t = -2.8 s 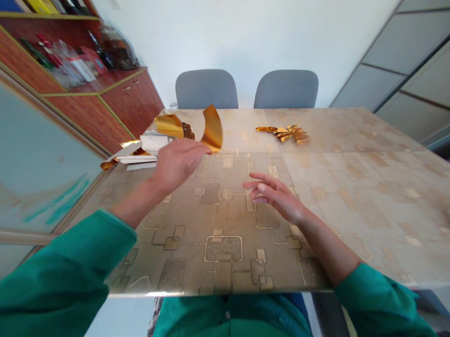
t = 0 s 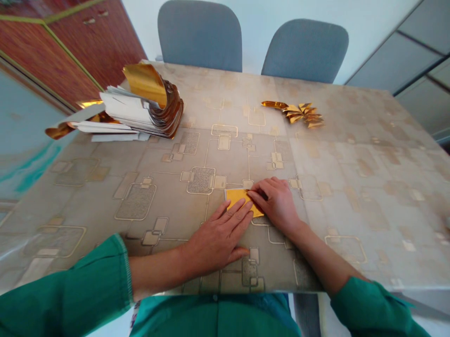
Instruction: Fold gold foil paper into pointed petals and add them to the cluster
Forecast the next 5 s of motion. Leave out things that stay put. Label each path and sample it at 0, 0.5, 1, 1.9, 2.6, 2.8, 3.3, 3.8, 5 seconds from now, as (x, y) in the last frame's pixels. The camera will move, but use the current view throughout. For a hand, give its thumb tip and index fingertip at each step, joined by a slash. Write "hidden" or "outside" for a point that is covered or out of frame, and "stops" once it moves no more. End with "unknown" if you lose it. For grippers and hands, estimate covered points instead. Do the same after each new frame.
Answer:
left hand: (251, 252)/(254, 215) (250, 255)/(254, 214) (251, 255)/(255, 214) (245, 256)/(254, 214) (226, 231)/(231, 224) (238, 220)/(238, 215) (236, 214)/(239, 213) (233, 202)/(235, 201) (236, 206)/(241, 189)
right hand: (250, 190)/(253, 195) (247, 189)/(254, 195) (248, 188)/(255, 194) (253, 204)/(245, 193) (251, 203)/(245, 191) (251, 202)/(244, 191) (252, 224)/(244, 207) (252, 210)/(247, 202) (249, 188)/(253, 194)

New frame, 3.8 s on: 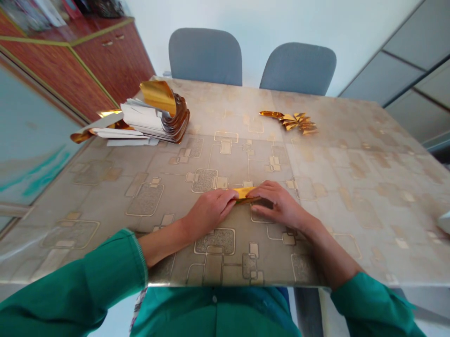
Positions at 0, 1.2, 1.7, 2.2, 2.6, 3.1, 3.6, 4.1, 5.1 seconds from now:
left hand: (234, 201)/(235, 200) (236, 204)/(241, 188) (248, 241)/(247, 201) (247, 240)/(246, 201) (248, 238)/(247, 201) (247, 237)/(247, 200) (229, 233)/(236, 201) (235, 226)/(236, 202) (234, 198)/(232, 199)
right hand: (251, 207)/(246, 200) (248, 189)/(252, 194) (249, 188)/(253, 193) (250, 187)/(253, 192) (251, 187)/(251, 187) (247, 218)/(241, 197) (248, 216)/(241, 199) (257, 207)/(252, 199) (252, 193)/(251, 193)

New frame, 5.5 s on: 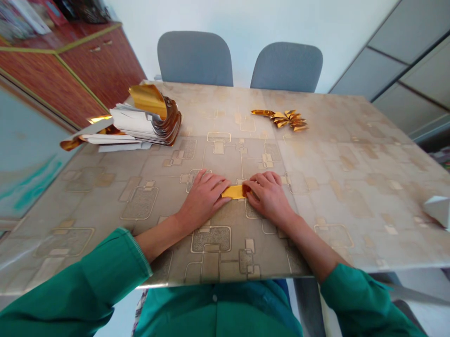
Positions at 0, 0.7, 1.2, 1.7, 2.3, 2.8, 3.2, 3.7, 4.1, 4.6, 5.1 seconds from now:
left hand: (230, 197)/(232, 186) (231, 201)/(229, 201) (228, 211)/(228, 207) (226, 205)/(225, 203) (227, 203)/(221, 204) (226, 203)/(219, 205) (226, 203)/(219, 204) (225, 201)/(219, 196) (238, 216)/(242, 208) (237, 232)/(241, 210) (234, 231)/(237, 208)
right hand: (248, 190)/(244, 186) (246, 198)/(248, 199) (249, 210)/(248, 209) (246, 206)/(248, 207) (246, 203)/(249, 208) (247, 203)/(250, 207) (247, 202)/(250, 207) (247, 202)/(250, 204) (248, 202)/(249, 204) (246, 209)/(242, 205) (248, 221)/(242, 207)

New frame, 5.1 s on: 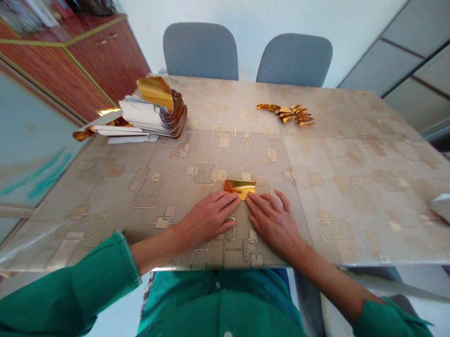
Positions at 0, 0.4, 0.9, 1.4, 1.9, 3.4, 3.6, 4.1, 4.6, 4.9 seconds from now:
gold foil paper sheet: (240, 189) (239, 190) (240, 190) (236, 190) (237, 188) (240, 205) stops
left hand: (237, 222)/(241, 201) (227, 217)/(232, 200) (231, 220)/(233, 203) (231, 217)/(232, 202) (228, 215)/(229, 207) (223, 207)/(233, 201) (229, 214)/(239, 210) (230, 216)/(238, 210) (234, 217)/(238, 211) (236, 217)/(236, 212)
right hand: (251, 213)/(245, 199) (254, 215)/(247, 200) (261, 206)/(256, 199) (247, 185)/(247, 189) (246, 193)/(242, 195) (250, 217)/(243, 210) (249, 216)/(243, 210) (252, 217)/(240, 209) (260, 215)/(250, 210) (240, 196)/(236, 185)

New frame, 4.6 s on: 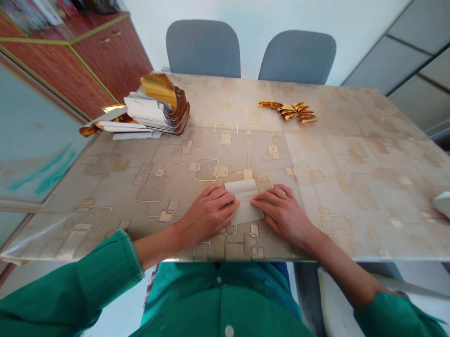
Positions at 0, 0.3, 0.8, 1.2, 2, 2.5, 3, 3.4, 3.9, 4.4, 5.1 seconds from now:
gold foil paper sheet: (244, 201) (244, 202) (244, 203) (241, 203) (242, 205) (242, 205) (242, 195) (242, 184) (242, 183) (242, 181) (246, 177)
left hand: (235, 212)/(239, 207) (238, 212)/(237, 208) (236, 213)/(237, 207) (236, 214)/(238, 208) (238, 219)/(242, 203) (237, 225)/(242, 204) (237, 218)/(240, 197) (247, 209)/(245, 183) (243, 209)/(246, 184) (238, 197)/(246, 192) (238, 190)/(241, 192)
right hand: (261, 210)/(251, 206) (241, 192)/(238, 181) (243, 188)/(242, 188) (245, 199)/(244, 201) (244, 206)/(241, 199) (248, 204)/(244, 196) (250, 190)/(245, 185) (244, 177)/(244, 178) (246, 178)/(243, 179) (242, 179)/(240, 180) (244, 194)/(245, 189)

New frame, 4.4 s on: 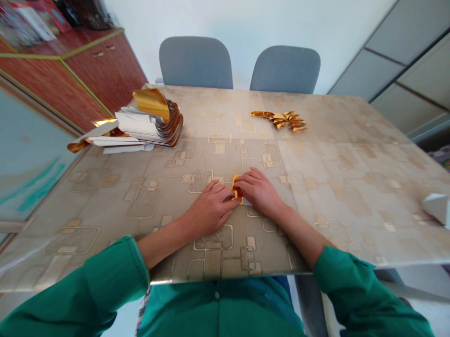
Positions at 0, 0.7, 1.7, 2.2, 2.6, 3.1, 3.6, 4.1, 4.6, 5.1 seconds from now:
left hand: (234, 208)/(242, 203) (233, 201)/(236, 202) (242, 194)/(239, 196) (244, 195)/(240, 194) (242, 194)/(239, 194) (240, 192)/(237, 191) (238, 190)/(235, 190) (235, 204)/(241, 202) (235, 215)/(243, 204) (232, 213)/(241, 204)
right hand: (237, 190)/(235, 191) (239, 205)/(241, 199) (242, 202)/(244, 203) (243, 199)/(246, 203) (242, 201)/(243, 200) (244, 205)/(241, 202) (243, 206)/(239, 200) (245, 200)/(241, 198) (244, 195)/(242, 195) (250, 205)/(244, 199)

